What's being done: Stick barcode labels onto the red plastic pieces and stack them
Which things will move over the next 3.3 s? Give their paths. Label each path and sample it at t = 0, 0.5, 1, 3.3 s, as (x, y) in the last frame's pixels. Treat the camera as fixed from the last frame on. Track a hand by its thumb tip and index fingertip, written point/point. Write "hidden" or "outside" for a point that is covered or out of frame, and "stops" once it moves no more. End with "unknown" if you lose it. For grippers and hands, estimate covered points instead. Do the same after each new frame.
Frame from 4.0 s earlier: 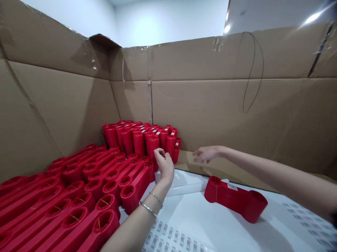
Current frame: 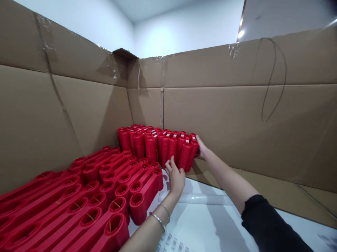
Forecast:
labelled stack of red plastic pieces: (189, 155) (191, 153) (193, 150) (191, 162)
left hand: (179, 170)/(173, 157) (175, 163)/(177, 156) (187, 150)/(181, 143) (173, 162)/(170, 152)

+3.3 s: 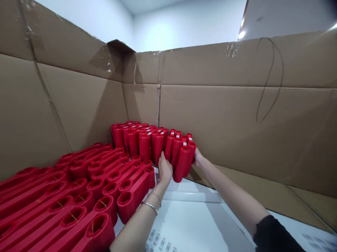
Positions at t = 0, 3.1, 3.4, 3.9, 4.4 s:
labelled stack of red plastic pieces: (185, 161) (177, 153) (179, 153) (180, 153) (187, 148)
left hand: (166, 161)/(164, 151) (176, 161)/(167, 152) (177, 162)/(168, 152) (177, 162)/(169, 151) (189, 144)/(190, 137)

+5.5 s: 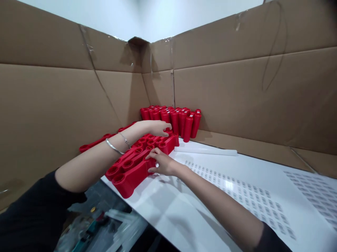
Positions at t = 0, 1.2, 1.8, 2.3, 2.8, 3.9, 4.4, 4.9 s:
bunch of red plastic handles: (141, 170) (229, 178) (237, 151) (240, 152) (241, 152) (242, 147) (243, 139) (252, 172)
short stack of red plastic handles: (143, 178) (234, 192) (239, 157) (242, 158) (243, 158) stops
right hand: (150, 172)/(147, 160) (242, 194)/(241, 182) (246, 157)/(246, 150) (254, 150)/(256, 155) unknown

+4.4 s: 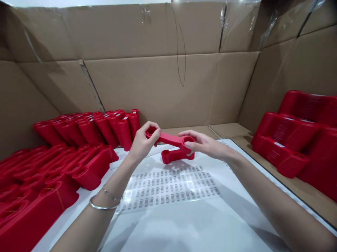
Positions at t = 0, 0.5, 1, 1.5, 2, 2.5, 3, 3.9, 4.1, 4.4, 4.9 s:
bunch of red plastic handles: (171, 139) (186, 168) (196, 161) (190, 167) (207, 160) (207, 166) (208, 164) (200, 184) (200, 199) (204, 208) (207, 212)
barcode label sheet: (170, 188) (170, 188) (174, 194) (174, 201) (169, 199) (164, 199) (164, 194) (160, 187) (159, 185) (162, 191) (164, 208)
left hand: (163, 130)/(159, 133) (181, 153)/(179, 151) (186, 198)/(189, 194) (184, 183)/(186, 178) (178, 185)/(184, 180) (199, 189)/(200, 180) (197, 178)/(195, 174) unknown
right hand: (185, 148)/(178, 138) (197, 183)/(188, 181) (204, 177)/(200, 177) (200, 183)/(196, 182) (218, 176)/(208, 173) (219, 183)/(209, 181) (214, 184)/(203, 175) (210, 185)/(204, 178) (211, 185)/(207, 183) (212, 190)/(208, 185) (214, 195)/(203, 185)

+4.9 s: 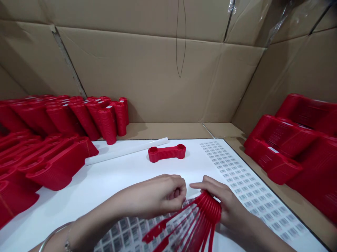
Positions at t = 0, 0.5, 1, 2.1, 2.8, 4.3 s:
bunch of red plastic handles: (192, 226) (196, 228) (197, 222) (205, 225) (201, 216) outside
barcode label sheet: (137, 230) (141, 230) (140, 225) (154, 219) (133, 200) (162, 212)
left hand: (179, 202)/(178, 205) (178, 210)/(181, 209) (183, 192)/(184, 190) (192, 192)/(197, 194) (179, 177)/(178, 180) (173, 238)/(173, 240)
right hand: (202, 204)/(191, 193) (202, 210)/(196, 207) (204, 201)/(200, 199) (208, 203)/(202, 192) (215, 190)/(211, 187) outside/(192, 242)

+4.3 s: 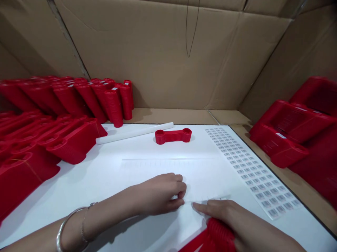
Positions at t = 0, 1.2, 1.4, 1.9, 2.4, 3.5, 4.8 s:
bunch of red plastic handles: (211, 239) (213, 231) (214, 229) (216, 234) (218, 235) (192, 241) (193, 236)
barcode label sheet: (168, 183) (166, 180) (166, 180) (167, 181) (167, 182) (166, 182) (171, 174)
left hand: (179, 204)/(179, 205) (178, 195)/(178, 197) (180, 198)/(184, 196) (188, 194)/(190, 197) (189, 193)/(189, 194) (162, 198)/(159, 202) (153, 192)/(150, 196)

